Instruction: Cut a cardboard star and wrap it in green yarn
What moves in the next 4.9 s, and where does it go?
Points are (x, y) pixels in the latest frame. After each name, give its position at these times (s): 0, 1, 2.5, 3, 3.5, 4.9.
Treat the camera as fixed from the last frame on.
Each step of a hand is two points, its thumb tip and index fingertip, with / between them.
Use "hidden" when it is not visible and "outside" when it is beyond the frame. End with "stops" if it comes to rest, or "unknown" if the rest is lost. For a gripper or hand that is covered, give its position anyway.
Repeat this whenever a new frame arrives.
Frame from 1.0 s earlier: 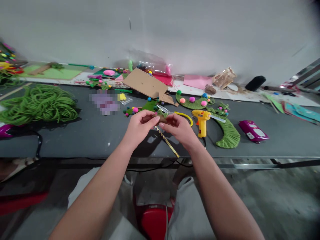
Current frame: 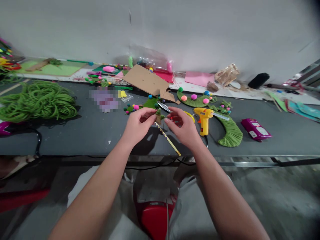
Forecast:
small cardboard star: (159, 117) (141, 115) (161, 125) (152, 116) (154, 115) (155, 112)
yellow hot glue gun: (203, 117) (203, 117) (203, 117) (203, 117) (203, 117) (178, 120)
left hand: (158, 116)/(158, 113) (145, 115)/(142, 110) (161, 123)/(156, 120) (158, 121)/(156, 115) (156, 119)/(154, 115) (155, 114)/(156, 117)
right hand: (166, 120)/(166, 110) (169, 122)/(168, 125) (163, 120)/(165, 125) (170, 118)/(172, 124) (185, 125)/(192, 141) (169, 123)/(171, 128)

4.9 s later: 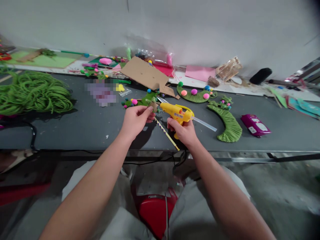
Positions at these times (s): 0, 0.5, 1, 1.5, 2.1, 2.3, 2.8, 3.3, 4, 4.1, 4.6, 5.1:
small cardboard star: (154, 107) (153, 107) (153, 107) (151, 107) (149, 106) (149, 106) (149, 107) (148, 106) (148, 107) (148, 107) (147, 108) (147, 104)
left hand: (154, 108)/(155, 112) (154, 107)/(154, 112) (152, 109)/(154, 112) (151, 108)/(153, 111) (148, 108)/(151, 110) (149, 109)/(151, 112) (150, 109)/(152, 112) (148, 108)/(151, 110) (148, 110)/(150, 112) (148, 109)/(150, 111) (147, 109)/(149, 111) (146, 108)/(148, 110)
right hand: (168, 118)/(170, 122) (165, 119)/(165, 120) (166, 119)/(164, 120) (165, 120)/(163, 120) (166, 120)/(165, 123) (165, 120)/(165, 122) (166, 119)/(166, 122) stops

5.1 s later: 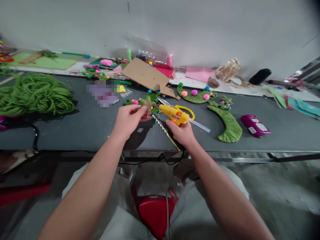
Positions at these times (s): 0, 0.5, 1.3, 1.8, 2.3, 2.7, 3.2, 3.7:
small cardboard star: (147, 105) (140, 104) (138, 115) (139, 122) (146, 124) stops
yellow hot glue gun: (175, 115) (207, 107) (205, 112) stops
left hand: (147, 109)/(149, 111) (140, 107)/(141, 110) (137, 118)/(136, 123) (138, 123)/(132, 132) (145, 126)/(136, 134) (143, 122)/(131, 133) (133, 110)/(132, 112) (135, 109)/(140, 108)
right hand: (167, 121)/(168, 124) (198, 106)/(199, 107) (203, 120)/(213, 125) (173, 122)/(181, 131) (162, 106)/(161, 108) (153, 101)/(153, 103) (161, 95)/(161, 98) (155, 111)/(155, 112)

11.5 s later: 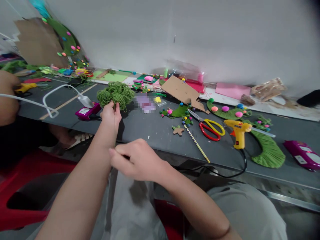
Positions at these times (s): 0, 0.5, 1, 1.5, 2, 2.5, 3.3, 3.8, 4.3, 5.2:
green yarn bundle: (116, 95) (117, 96) (117, 94) (120, 101) stops
red and yellow scissors: (207, 127) (207, 127) (207, 127) (207, 127) (207, 127) (209, 125) (199, 112) (142, 109) (142, 111) (209, 115)
green yarn strand: hidden (116, 156) (120, 148) (141, 139) (158, 153) (156, 151) (155, 151) (146, 146) (146, 147) (180, 136)
left hand: (113, 101)/(107, 101) (110, 97)/(109, 97) (114, 99)/(111, 97) (122, 108)/(116, 105) (123, 123)/(124, 120) (121, 128)/(124, 126) (121, 130)/(124, 129) (114, 128)/(117, 127) (113, 126)/(117, 126) unknown

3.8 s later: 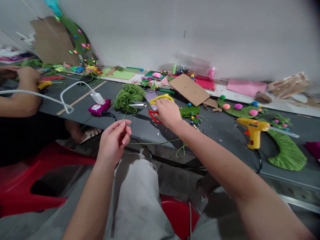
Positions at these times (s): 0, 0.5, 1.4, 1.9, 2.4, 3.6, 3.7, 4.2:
small cardboard star: (188, 128) (188, 128) (188, 128) hidden hidden (192, 127) (193, 127) (201, 129)
red and yellow scissors: (153, 106) (153, 108) (221, 113) (223, 115) stops
green yarn strand: (158, 143) (158, 143) (193, 134) (214, 128) (188, 143) (187, 147) (186, 147) (191, 144)
right hand: (157, 110)/(156, 106) (160, 107)/(157, 106) (224, 119)/(222, 117) (218, 121)/(205, 133) (218, 110)/(213, 113) (207, 130)/(206, 129) (205, 130)/(205, 131) (212, 125)/(210, 127)

